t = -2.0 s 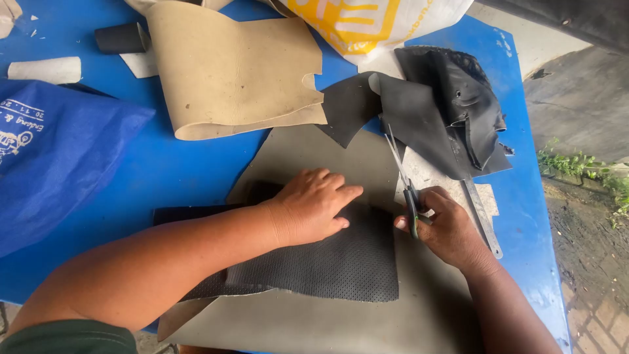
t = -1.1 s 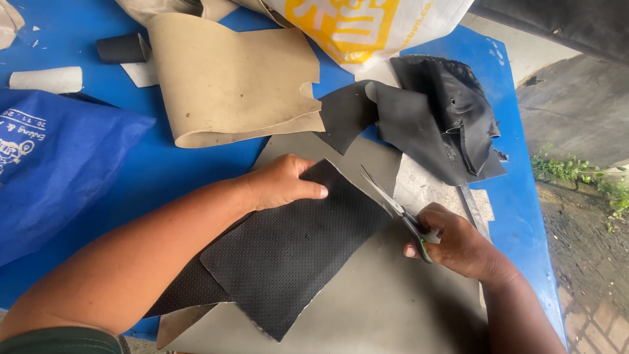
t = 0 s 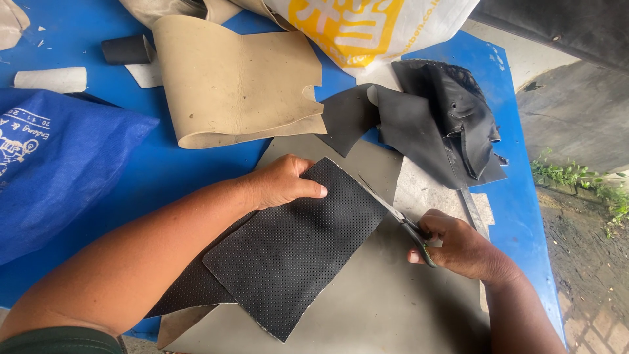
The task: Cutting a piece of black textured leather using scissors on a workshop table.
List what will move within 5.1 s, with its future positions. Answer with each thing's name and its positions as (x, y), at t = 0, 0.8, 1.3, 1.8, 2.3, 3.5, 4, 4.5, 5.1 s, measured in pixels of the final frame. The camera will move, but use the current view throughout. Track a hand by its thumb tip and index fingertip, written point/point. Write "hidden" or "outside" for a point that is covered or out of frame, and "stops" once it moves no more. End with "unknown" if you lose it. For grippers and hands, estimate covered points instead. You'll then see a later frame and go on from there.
scissors with black and green handles: (402, 218) (389, 213) (380, 216) (373, 217) (413, 198) (378, 222) (397, 211) (393, 216) (389, 224)
larger black perforated leather piece: (295, 249) (293, 252) (290, 256) (287, 258) (317, 216) (344, 266) stops
smaller black perforated leather piece: (194, 288) (194, 288) (194, 288) (194, 288) (194, 288) (213, 270) (297, 196) (307, 222) (310, 226)
left hand: (323, 194)/(337, 177) (332, 188)/(336, 186) (331, 195)/(334, 192) (332, 199)/(335, 197) (309, 160)/(315, 151) (254, 237)/(258, 223) (304, 167)/(318, 150) (328, 189)/(336, 183) (324, 184)/(328, 179)
right hand: (407, 256)/(426, 245) (394, 247)/(411, 240) (386, 253)/(407, 247) (377, 255)/(400, 247) (409, 234)/(427, 229) (369, 256)/(390, 233) (391, 252)/(398, 246) (393, 256)/(419, 247) (391, 264)/(413, 255)

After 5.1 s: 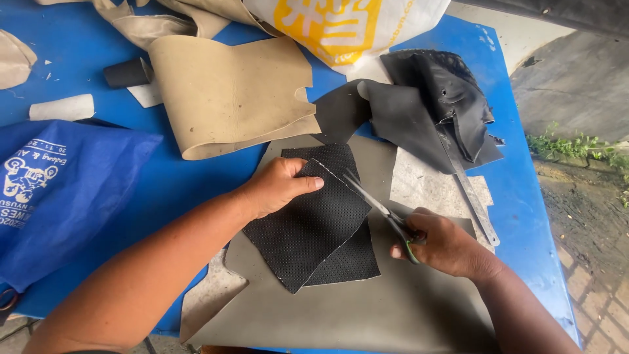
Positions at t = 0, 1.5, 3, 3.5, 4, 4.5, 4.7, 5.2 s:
scissors with black and green handles: (387, 214) (369, 213) (361, 213) (391, 223) (390, 227) (375, 222) (370, 218) (365, 216)
smaller black perforated leather piece: (308, 222) (310, 231) (306, 242) (311, 235) (312, 238) (308, 238) stops
left hand: (320, 182)/(324, 176) (330, 193)/(335, 186) (341, 208)/(349, 202) (336, 202)/(338, 192) (332, 201)/(334, 193) (336, 199)/(338, 194) stops
right hand: (391, 252)/(413, 242) (374, 251)/(397, 241) (365, 249)/(390, 236) (398, 263)/(416, 248) (401, 261)/(420, 253) (382, 260)/(404, 249) (378, 253)/(401, 245) (375, 245)/(396, 240)

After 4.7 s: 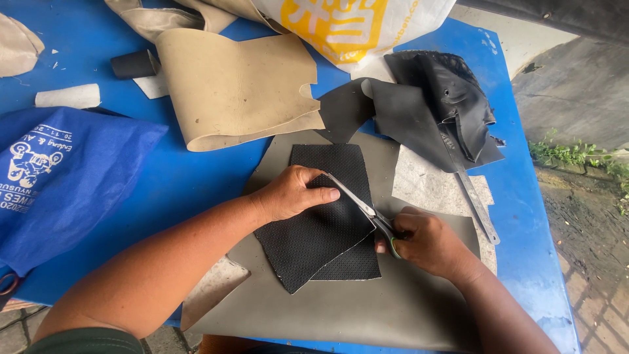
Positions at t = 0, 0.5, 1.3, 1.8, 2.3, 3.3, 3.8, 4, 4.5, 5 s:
scissors with black and green handles: (371, 213) (367, 211) (365, 214) (377, 217) (395, 221) (376, 214) (380, 214) (377, 214) (377, 213) (367, 215)
left hand: (337, 192)/(340, 187) (341, 193)/(344, 188) (344, 198)/(348, 194) (339, 201)/(345, 193) (335, 192)/(339, 188) (337, 189)/(339, 185) (338, 192)/(340, 186) (336, 192)/(339, 187) (339, 194)/(341, 188) (343, 203)/(347, 194)
right hand: (379, 247)/(402, 240) (376, 240)/(397, 235) (369, 249)/(392, 235) (387, 249)/(411, 243) (406, 256)/(429, 248) (379, 252)/(402, 240) (386, 253)/(404, 238) (388, 248)/(405, 240) (388, 246)/(406, 238) (375, 252)/(395, 238)

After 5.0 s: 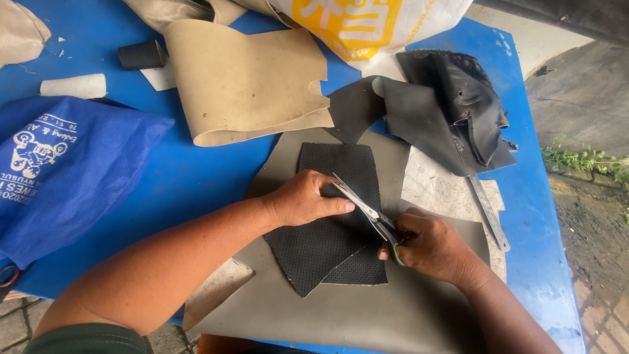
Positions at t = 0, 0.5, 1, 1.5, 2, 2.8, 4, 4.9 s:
scissors with black and green handles: (374, 216) (373, 214) (401, 198) (399, 201) (394, 207) (386, 205) (384, 204) (403, 204)
smaller black perforated leather piece: (316, 237) (316, 239) (318, 218) (328, 207) (342, 206) (342, 214) (344, 225) (336, 193)
left hand: (353, 204)/(357, 195) (352, 205)/(357, 199) (300, 176)/(334, 151) (324, 176)/(324, 179) (325, 176)/(333, 159) (332, 185)/(341, 167) (334, 187)/(341, 185) (324, 173)/(328, 159)
right hand: (382, 254)/(403, 241) (384, 245)/(402, 240) (397, 232)/(417, 224) (395, 239)/(418, 227) (398, 245)/(417, 232) (384, 244)/(409, 236) (383, 242)/(408, 236) (410, 239)/(430, 234)

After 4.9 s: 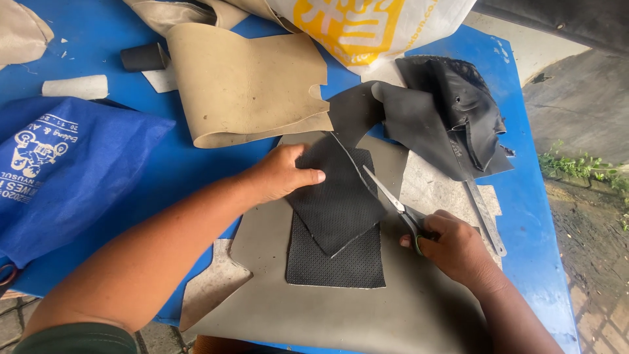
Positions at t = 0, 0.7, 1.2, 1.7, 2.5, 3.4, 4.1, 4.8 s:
scissors with black and green handles: (401, 208) (405, 205) (393, 219) (391, 221) (380, 221) stops
smaller black perforated leather piece: (334, 197) (310, 226) (311, 220) (314, 221) (318, 238) (319, 245) stops
left hand: (323, 177)/(327, 163) (330, 199)/(336, 183) (329, 179)/(333, 182) (333, 181)/(328, 190) (352, 194)/(327, 207) (356, 203)/(341, 214) (355, 205)/(356, 209) (356, 207)/(359, 210)
right hand: (408, 243)/(427, 239) (393, 246)/(416, 233) (395, 259)/(414, 242) (395, 254)/(426, 249) (382, 259)/(412, 250) (377, 258)/(409, 252) (376, 265)/(399, 251) (378, 262)/(407, 253)

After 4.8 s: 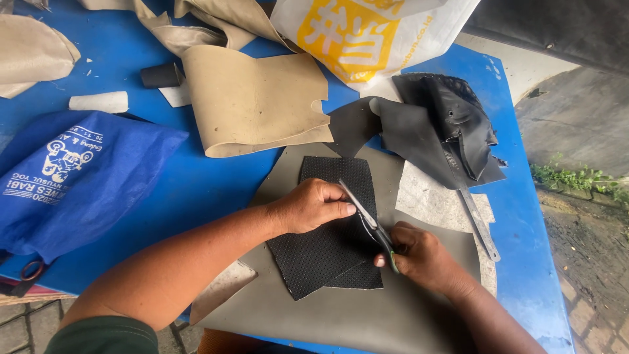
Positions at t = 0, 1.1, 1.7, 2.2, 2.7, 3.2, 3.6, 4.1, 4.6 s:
scissors with black and green handles: (374, 225) (400, 202) (380, 210) (371, 209) stops
smaller black perforated leather piece: (316, 246) (314, 232) (333, 221) (338, 224) (339, 228) (341, 226) (341, 231) stops
left hand: (353, 209)/(356, 212) (317, 198)/(320, 189) (343, 188)/(343, 185) (348, 186)/(351, 186) (350, 190)/(354, 188) (341, 180)/(345, 187) (349, 187)/(352, 197) stops
right hand: (374, 262)/(403, 255) (392, 237)/(400, 228) (375, 245)/(394, 247) (367, 242)/(399, 245) (368, 245)/(398, 247) (372, 244)/(391, 242) (369, 246)/(398, 247) (372, 245)/(398, 245) (371, 244)/(384, 241)

